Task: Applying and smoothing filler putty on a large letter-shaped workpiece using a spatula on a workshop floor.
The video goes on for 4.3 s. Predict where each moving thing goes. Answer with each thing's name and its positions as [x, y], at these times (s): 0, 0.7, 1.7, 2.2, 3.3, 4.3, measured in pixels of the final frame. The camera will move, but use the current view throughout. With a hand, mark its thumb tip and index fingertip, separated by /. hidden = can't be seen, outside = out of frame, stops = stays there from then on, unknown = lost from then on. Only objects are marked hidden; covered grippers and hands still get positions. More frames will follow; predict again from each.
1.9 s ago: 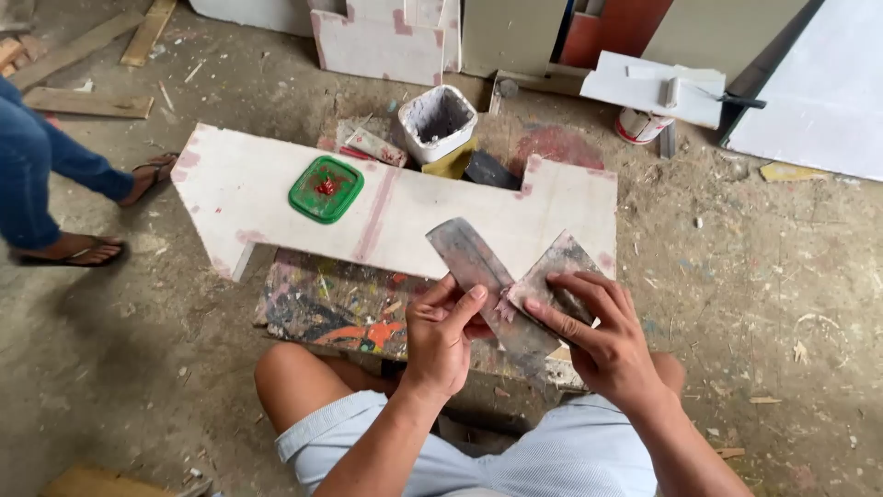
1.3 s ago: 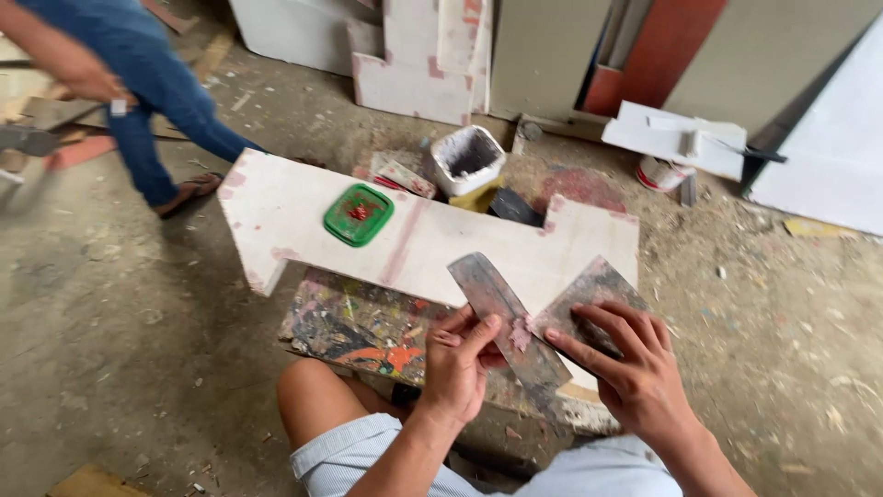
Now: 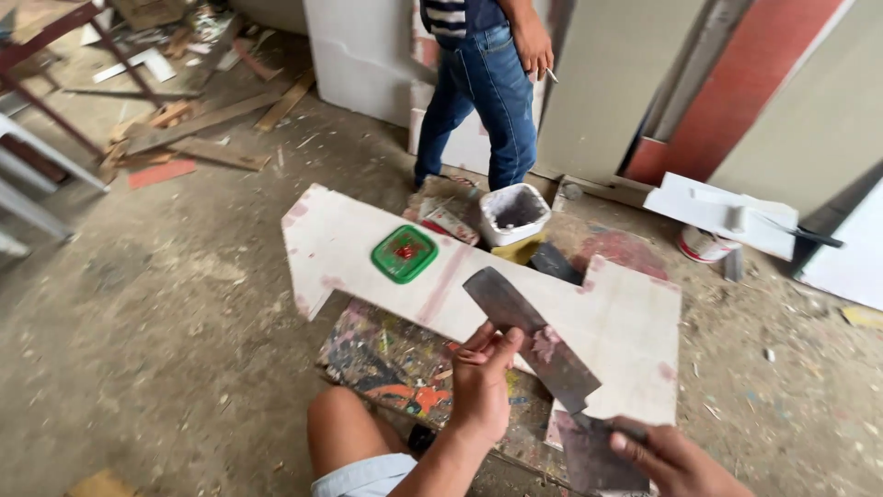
long narrow metal putty blade: [533, 338] [531, 327] [567, 332] [586, 355] [597, 368] [569, 341]
dark rectangular metal scraper: [603, 453] [663, 408] [655, 403] [655, 405] [649, 404] [619, 388]
left hand: [514, 333]/[513, 345] [517, 321]/[510, 319] [566, 347]/[547, 313] [599, 380]/[584, 346] [591, 362]/[582, 357] [578, 354]/[566, 330]
right hand: [620, 445]/[608, 424] [677, 389]/[664, 368] [674, 390]/[686, 377] [672, 387]/[681, 387] [678, 399]/[663, 383] [611, 411]/[609, 370]

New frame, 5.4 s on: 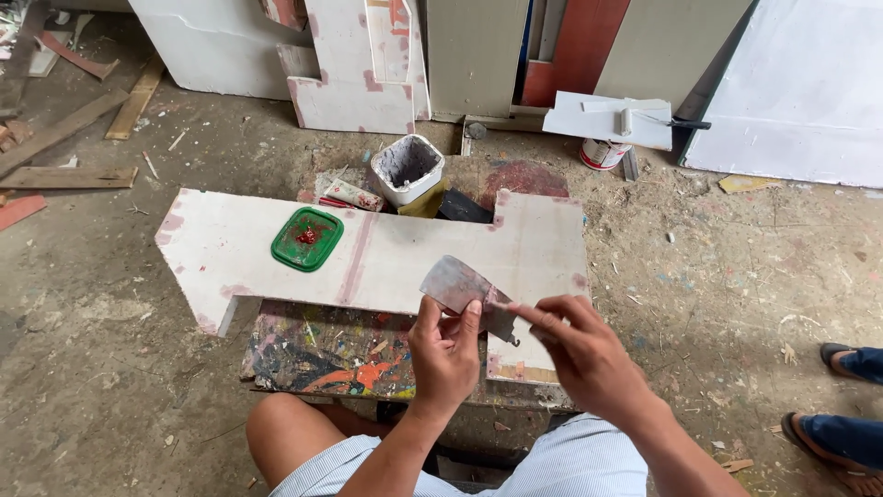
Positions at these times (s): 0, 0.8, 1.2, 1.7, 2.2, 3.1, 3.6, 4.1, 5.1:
long narrow metal putty blade: [469, 295] [489, 311] [499, 326] [491, 325] [511, 314] [555, 345] [460, 289] [482, 300] [477, 305]
dark rectangular metal scraper: [535, 318] [569, 316] [561, 301] [570, 301] [593, 311] [560, 303] [554, 332] [550, 324] [553, 344]
left hand: [477, 307]/[469, 297] [482, 308]/[480, 294] [488, 319]/[486, 295] [479, 319]/[477, 294] [508, 309]/[495, 300] [541, 340]/[543, 319] [462, 303]/[441, 276] [501, 324]/[488, 296] [470, 306]/[467, 286]
right hand: [539, 335]/[516, 305] [589, 343]/[549, 331] [581, 342]/[540, 333] [590, 336]/[544, 330] [617, 310]/[608, 275] [537, 348]/[532, 309] [565, 320]/[570, 318] [560, 303]/[566, 300] [556, 320]/[573, 349]

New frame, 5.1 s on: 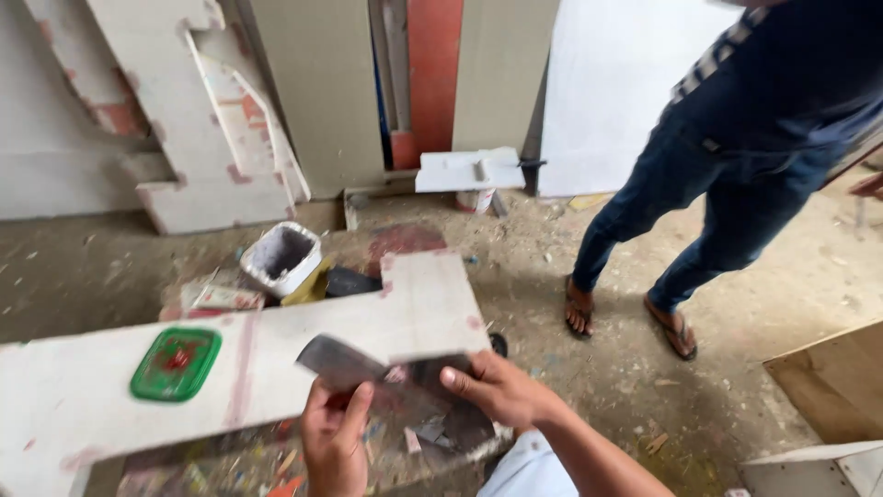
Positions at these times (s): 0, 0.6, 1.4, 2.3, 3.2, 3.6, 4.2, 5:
long narrow metal putty blade: [373, 382] [323, 360] [322, 361] [325, 373] [351, 394] [338, 392] [359, 380] [371, 376]
dark rectangular metal scraper: [448, 398] [471, 328] [377, 373] [400, 371] [409, 341] [420, 337] [455, 419] [472, 415]
left hand: [365, 385]/[358, 366] [324, 369]/[299, 349] [336, 372]/[319, 355] [331, 381]/[318, 372] [337, 392]/[331, 372] [322, 394]/[310, 377] [344, 386]/[340, 374] [355, 379]/[349, 363]
right hand: [443, 374]/[468, 395] [476, 331]/[459, 308] [402, 384]/[360, 355] [423, 386]/[375, 367] [435, 367]/[385, 375] [440, 352]/[402, 350] [447, 403]/[451, 423] [450, 366]/[431, 374]

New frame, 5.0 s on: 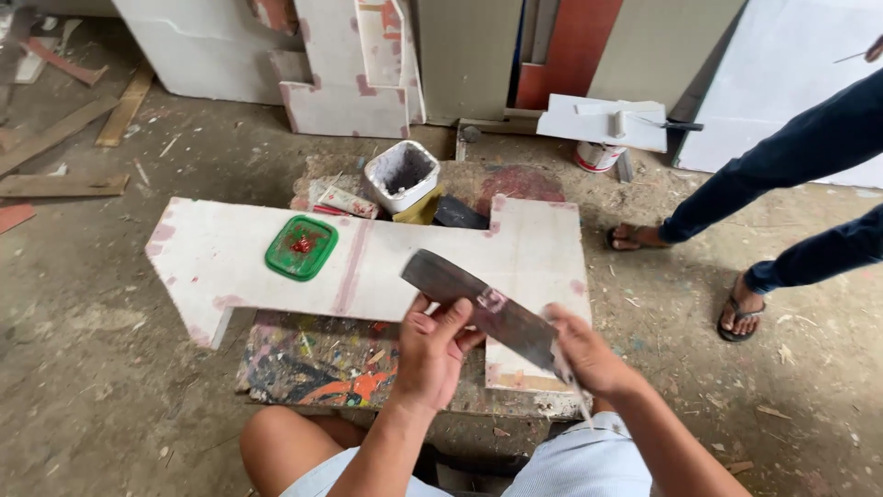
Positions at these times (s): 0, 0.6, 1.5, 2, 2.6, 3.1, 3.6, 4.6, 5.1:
long narrow metal putty blade: [480, 306] [453, 293] [410, 287] [420, 297] stops
dark rectangular metal scraper: [570, 376] [532, 353] [604, 318] [588, 323] [563, 351] [528, 369] [533, 377] [529, 374] [537, 388]
left hand: [466, 305]/[460, 288] [462, 307]/[451, 289] [401, 281]/[399, 283] [414, 284]/[417, 286] stops
right hand: [560, 321]/[535, 322] [543, 324]/[538, 318] [620, 317]/[615, 306] [596, 324]/[591, 320] [563, 354]/[541, 348] [533, 376]/[498, 363] [513, 382]/[493, 363] [522, 379]/[496, 374] [524, 409]/[498, 383]

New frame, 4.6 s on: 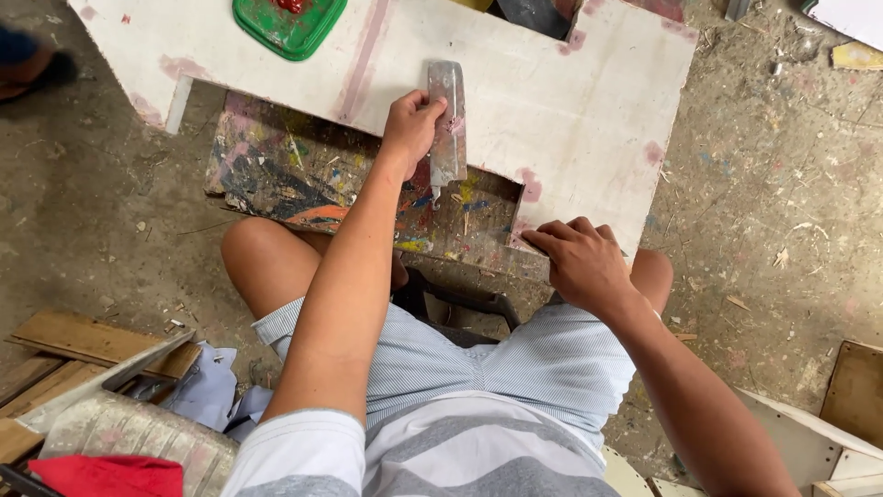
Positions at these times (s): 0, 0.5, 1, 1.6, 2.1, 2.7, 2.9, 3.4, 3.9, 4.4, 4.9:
dark rectangular metal scraper: [566, 244] [565, 259] [574, 242] [614, 238] [486, 339] [671, 254] [664, 249] [601, 221] [620, 242] [596, 268] [598, 268]
right hand: [556, 249]/[524, 235] [543, 276]/[521, 244] [551, 248]/[524, 238] [621, 246]/[579, 232] [486, 332]/[442, 346] [668, 271]/[628, 257] [650, 267]/[611, 251] [592, 251]/[556, 241] [612, 275]/[576, 251] [564, 265]/[545, 257] [568, 286]/[552, 268]

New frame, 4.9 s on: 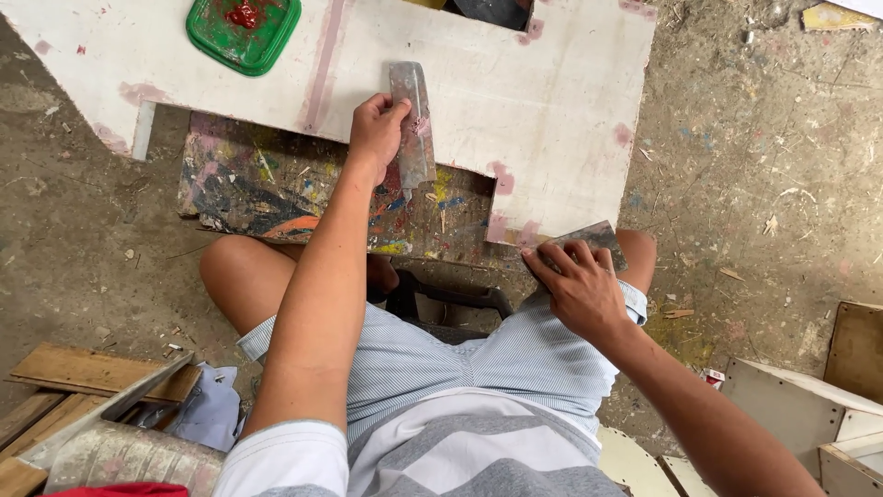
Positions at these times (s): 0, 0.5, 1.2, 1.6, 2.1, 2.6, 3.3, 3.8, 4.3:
long narrow metal putty blade: [413, 124] [411, 125] [413, 125] [413, 124] [422, 124] [518, 221] [597, 290] [463, 186] [473, 198]
dark rectangular metal scraper: [575, 255] [568, 224] [570, 247] [546, 278] [643, 244] [594, 266] [609, 247] [577, 268] [544, 265]
left hand: [409, 102]/[412, 107] [409, 103]/[411, 107] [407, 102]/[410, 108] [408, 101]/[410, 107] [413, 106]/[414, 113] [510, 190]/[499, 213] [574, 249]/[567, 260] [441, 183]/[437, 177] [480, 213]/[475, 196]
right hand: [548, 275]/[531, 260] [556, 257]/[523, 247] [543, 254]/[532, 240] [522, 278]/[504, 268] [635, 252]/[621, 211] [623, 233]/[573, 225] [618, 222]/[581, 233] [596, 230]/[595, 231] [550, 231]/[554, 219]

